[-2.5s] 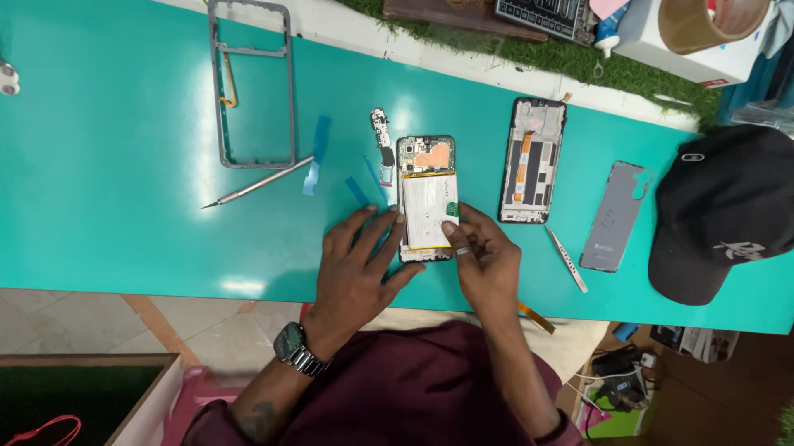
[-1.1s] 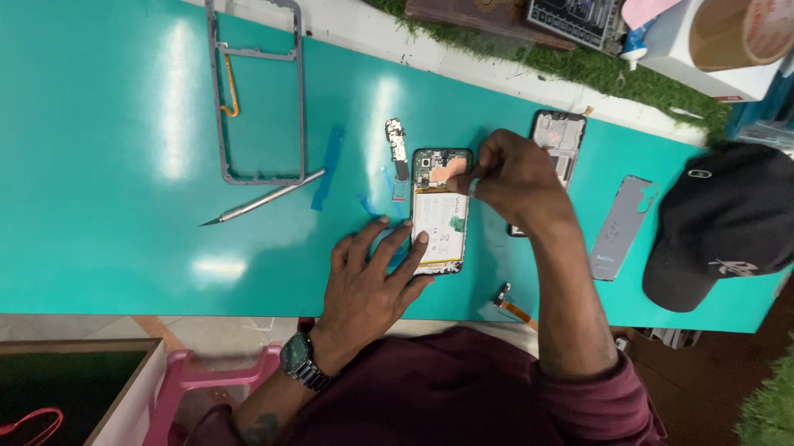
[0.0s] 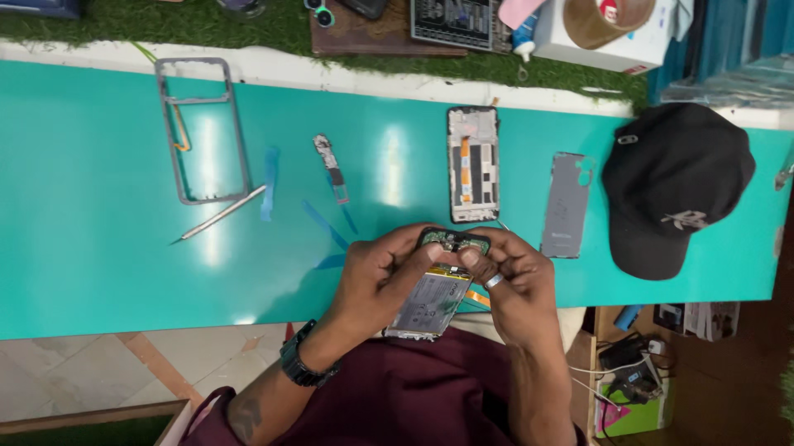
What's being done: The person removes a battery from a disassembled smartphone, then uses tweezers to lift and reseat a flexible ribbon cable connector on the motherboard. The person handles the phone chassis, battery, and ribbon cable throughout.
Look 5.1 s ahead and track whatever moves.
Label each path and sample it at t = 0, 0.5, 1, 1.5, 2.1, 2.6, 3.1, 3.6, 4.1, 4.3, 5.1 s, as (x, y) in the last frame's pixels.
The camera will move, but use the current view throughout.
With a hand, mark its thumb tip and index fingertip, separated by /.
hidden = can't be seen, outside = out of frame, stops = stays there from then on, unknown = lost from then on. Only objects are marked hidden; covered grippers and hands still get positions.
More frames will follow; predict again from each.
phone chassis with green motherboard: (437, 282) (467, 308) (395, 262) (401, 253) (409, 236) (411, 235) (425, 239) (422, 235) (423, 232) (421, 231) (430, 238)
white phone battery: (431, 302) (483, 339) (421, 278) (421, 269) (427, 251) (432, 254) (432, 254) (424, 243) (429, 246) (448, 245) (537, 176)
orange ribbon cable with small board: (479, 297) (479, 297) (479, 297) (479, 297) (479, 320) (496, 260) hidden hidden hidden hidden (508, 291)
left hand: (431, 251)/(441, 229) (469, 280)/(478, 258) (376, 220)/(383, 208) (379, 203)/(394, 195) (392, 186)/(384, 183) (394, 271)/(382, 236) (407, 288)/(409, 213) (395, 289)/(409, 208) (400, 288)/(412, 205) stops
right hand: (467, 255)/(464, 235) (493, 277)/(487, 258) (522, 297)/(527, 279) (499, 298)/(499, 278) (469, 298)/(477, 287) (510, 284)/(508, 279) (445, 234)/(443, 218) (441, 217)/(437, 208) (451, 256)/(458, 251) (472, 263)/(478, 246) (548, 292)/(545, 268)

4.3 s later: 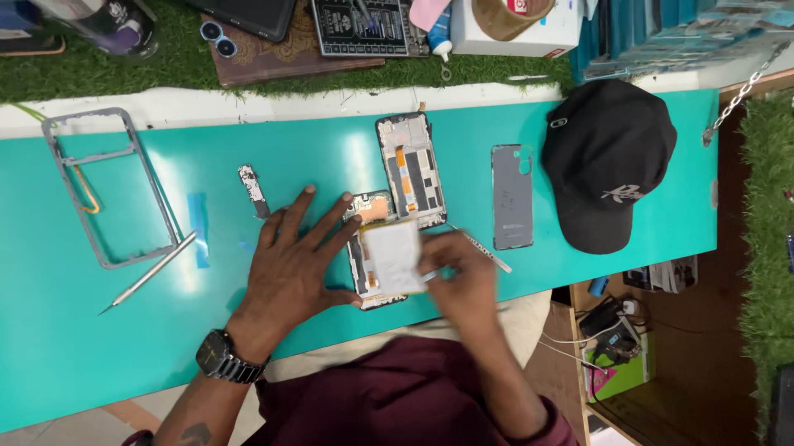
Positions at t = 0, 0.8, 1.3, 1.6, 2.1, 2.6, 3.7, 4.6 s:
phone chassis with green motherboard: (370, 245) (380, 251) (377, 254) (375, 250) (376, 254) (375, 251) (372, 248) (402, 248)
white phone battery: (395, 258) (477, 172) stops
orange ribbon cable with small board: hidden (470, 287) (482, 301) (414, 309) (415, 311) (413, 316) (403, 312) (459, 350)
left hand: (359, 310)/(358, 220) (360, 307)/(360, 219) (386, 317)/(383, 287) (386, 323)/(394, 291) (382, 320)/(383, 304) (381, 318)/(383, 310) (371, 320)/(383, 303) (418, 339)/(428, 291)
right hand: (427, 268)/(429, 251) (508, 281)/(503, 258) (459, 295)/(453, 284) (420, 290)/(409, 280) (419, 293)/(406, 284) (413, 300)/(402, 287) (411, 302)/(408, 280) (453, 315)/(444, 288)

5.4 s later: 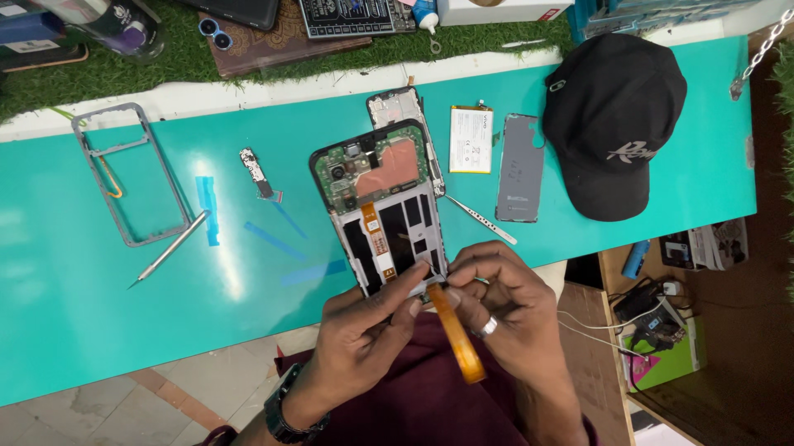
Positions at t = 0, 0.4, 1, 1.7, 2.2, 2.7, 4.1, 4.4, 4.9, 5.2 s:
phone chassis with green motherboard: (382, 211) (378, 209) (375, 209) (380, 215) (396, 225) (391, 222) (346, 220) (344, 230) (346, 245) (340, 242)
orange ribbon cable with small board: (454, 331) (449, 321) (458, 335) (454, 331) (453, 336) (451, 351) (434, 334) (443, 332) (454, 334) (455, 327)
left hand: (414, 308)/(421, 260) (420, 316)/(429, 271) (416, 313)/(431, 280) (418, 323)/(437, 295) (416, 331)/(439, 299) (420, 332)/(439, 299) (411, 300)/(390, 243) (416, 306)/(398, 254) (426, 313)/(408, 265) (423, 309)/(403, 262)
right hand: (454, 291)/(454, 277) (458, 286)/(458, 274) (463, 291)/(458, 275) (460, 288)/(465, 279) (463, 302)/(466, 274) (469, 308)/(465, 284) (445, 293)/(443, 268) (446, 291)/(443, 271) (448, 289)/(446, 274) (444, 283)/(442, 266)

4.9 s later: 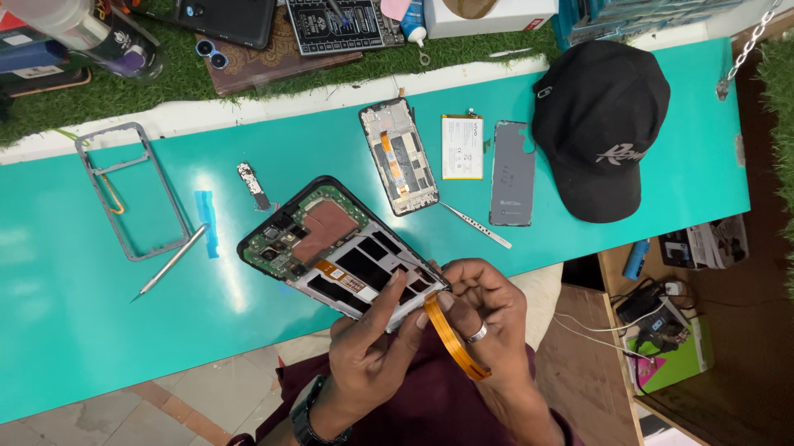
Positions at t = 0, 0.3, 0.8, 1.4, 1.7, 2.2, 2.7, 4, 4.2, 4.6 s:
phone chassis with green motherboard: (344, 255) (338, 253) (377, 248) (382, 233) (389, 231) (391, 229) (393, 226) (399, 221) stops
orange ribbon cable with small board: (452, 341) (453, 333) (472, 329) (485, 325) (486, 323) (473, 318) (480, 333) (491, 320) (491, 321) (471, 320)
left hand: (423, 320)/(403, 273) (421, 316)/(399, 270) (425, 317)/(406, 263) (437, 321)/(412, 264) (438, 328)/(414, 267) (444, 325)/(411, 253) (433, 315)/(395, 225) (419, 329)/(402, 238) (422, 329)/(404, 236) (426, 319)/(401, 245)
right hand: (445, 296)/(443, 282) (441, 290)/(439, 274) (436, 302)/(444, 285) (456, 294)/(463, 285) (458, 293)/(465, 283) (453, 302)/(461, 278) (450, 312)/(444, 285) (448, 299)/(451, 255) (450, 298)/(451, 259) (447, 307)/(468, 260)

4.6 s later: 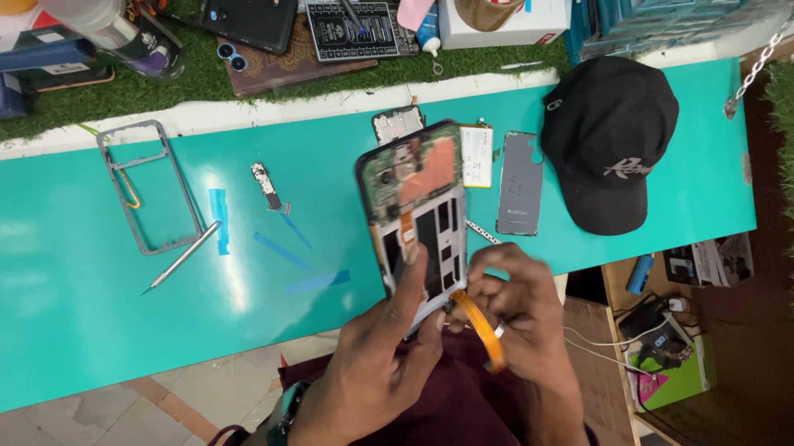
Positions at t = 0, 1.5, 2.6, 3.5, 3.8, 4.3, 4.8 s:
phone chassis with green motherboard: (416, 223) (534, 323) (382, 217) (361, 228) stops
orange ribbon cable with small board: (481, 327) hidden (425, 291) (399, 300) (391, 299) (398, 296) (385, 293)
left hand: (437, 324)/(416, 250) (454, 366)/(482, 327) (401, 285)/(403, 244) (370, 294)/(361, 269) (358, 297)/(367, 276) stops
right hand: (457, 313)/(478, 267) (489, 330)/(504, 329) (428, 271)/(413, 259) (404, 279)/(399, 266) (397, 278)/(386, 268) (397, 276)/(383, 267) (390, 282)/(380, 266)

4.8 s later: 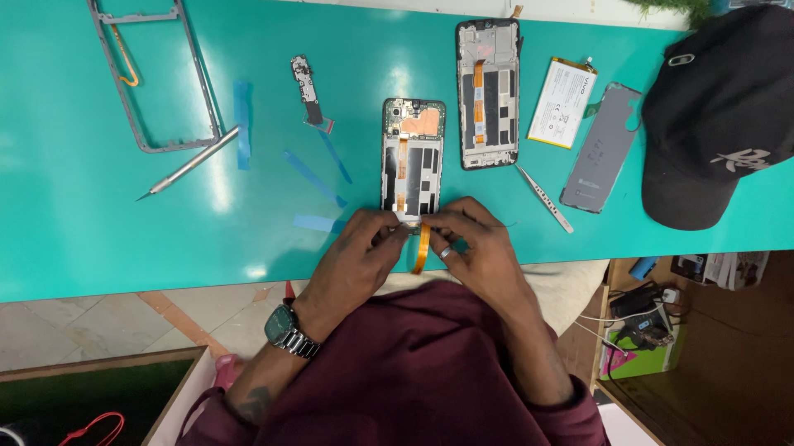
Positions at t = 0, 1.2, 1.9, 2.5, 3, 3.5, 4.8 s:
left hand: (394, 247)/(405, 230) (399, 251)/(397, 243) (405, 247)/(427, 224) (412, 248)/(424, 221) stops
right hand: (432, 238)/(423, 218) (439, 247)/(460, 207) (443, 241)/(443, 215) (440, 237)/(442, 231) (444, 236)/(448, 225) (444, 227)/(445, 213) (441, 230)/(446, 218)

